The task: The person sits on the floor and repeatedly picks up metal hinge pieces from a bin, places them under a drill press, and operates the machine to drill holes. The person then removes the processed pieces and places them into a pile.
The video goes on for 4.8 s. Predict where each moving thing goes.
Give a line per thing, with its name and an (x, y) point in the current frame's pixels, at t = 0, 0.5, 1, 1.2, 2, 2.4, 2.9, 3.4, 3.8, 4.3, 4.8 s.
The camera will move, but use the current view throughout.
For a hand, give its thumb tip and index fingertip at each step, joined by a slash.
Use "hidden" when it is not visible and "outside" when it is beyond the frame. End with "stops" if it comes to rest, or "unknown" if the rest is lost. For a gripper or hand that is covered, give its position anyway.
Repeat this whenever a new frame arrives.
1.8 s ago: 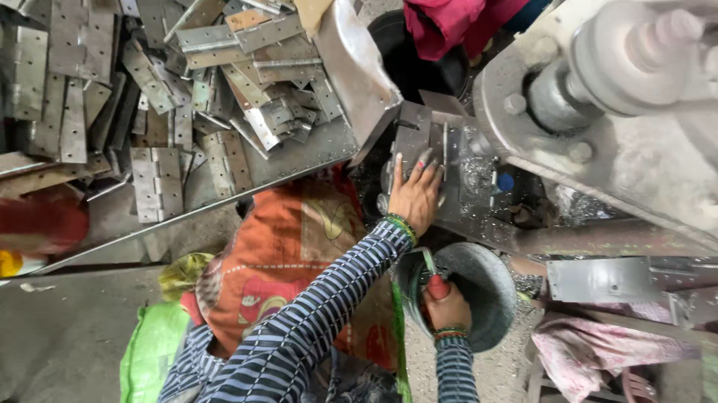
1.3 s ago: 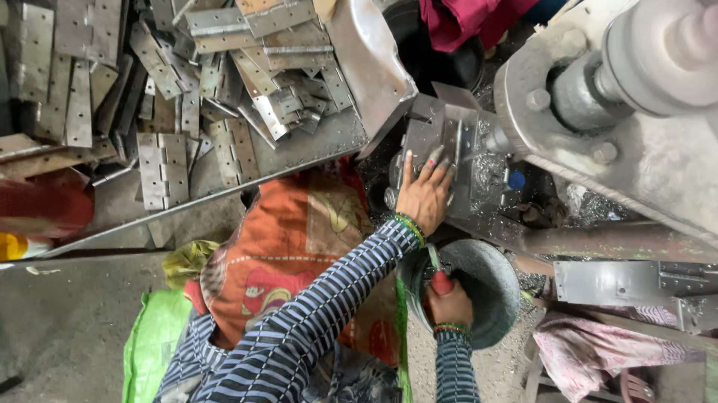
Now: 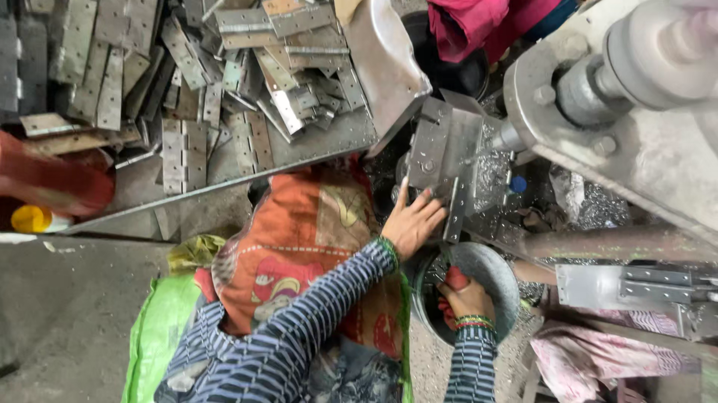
green crank lever with red grip: (452, 270) (449, 267) (452, 268) (438, 276) (457, 266) (433, 272) (438, 273) (440, 274) (449, 272) (445, 274) (436, 273)
steel hinge: (455, 209) (459, 180) (460, 188) (464, 188) (459, 180) (452, 172) (458, 166) (457, 165) (458, 160) (458, 144) (455, 131)
left hand: (435, 224)/(448, 205) (462, 197)/(461, 168) (460, 216)/(448, 180) (464, 221)/(458, 179) (465, 218)/(454, 165) (465, 219)/(452, 164) (464, 211)/(457, 158) (459, 200)/(452, 157) (451, 188)/(452, 159) (459, 184)/(455, 146) (447, 179)/(452, 160)
right hand: (440, 283)/(446, 291) (436, 281)/(463, 283) (443, 286)/(457, 295) (428, 285)/(447, 286) (448, 285)/(456, 296) (418, 280)/(437, 278) (426, 284)/(445, 281) (430, 284)/(443, 285) (437, 292)/(453, 297) (433, 290)/(447, 291) (425, 283)/(443, 281)

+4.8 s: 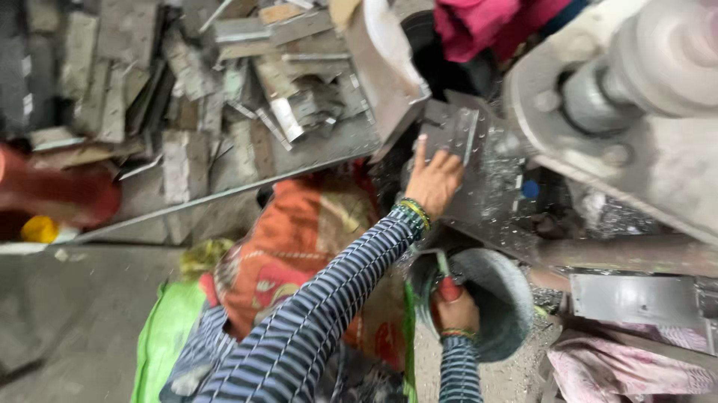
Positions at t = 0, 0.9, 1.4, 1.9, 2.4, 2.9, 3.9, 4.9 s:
green crank lever with red grip: (445, 280) (461, 263) (460, 269) (455, 275) (451, 281) (464, 280) (464, 280) (450, 283)
steel hinge: (185, 166) (191, 144) (264, 154) (436, 187) (461, 184) (462, 176) (464, 164) (471, 137)
left hand: (455, 184)/(460, 164) (231, 151)/(197, 114) (272, 164)/(282, 144) (435, 208)/(451, 198) (463, 213)/(462, 182) (464, 205)/(463, 175) (464, 201)/(465, 172) (464, 160)/(473, 137)
right hand: (433, 290)/(452, 288) (431, 265)/(443, 271) (442, 280)/(453, 288) (440, 288)/(458, 289) (442, 290)/(453, 298) (453, 300)/(461, 309) (451, 298)/(460, 307) (438, 293)/(453, 295)

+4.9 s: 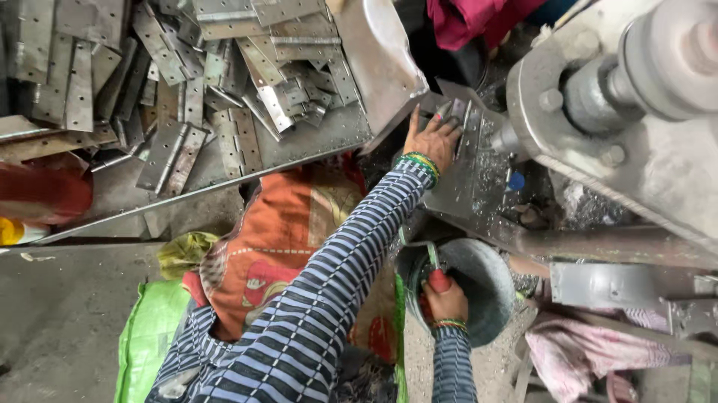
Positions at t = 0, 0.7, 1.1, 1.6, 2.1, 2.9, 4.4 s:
steel hinge: (461, 128) (468, 214) (450, 183) (452, 177) (452, 175) (448, 161) (466, 107)
left hand: (453, 151)/(462, 128) (450, 222)/(471, 213) (461, 227)/(465, 194) (451, 209)/(450, 173) (449, 212)/(448, 179) (446, 195)/(449, 167) (461, 177)/(457, 144)

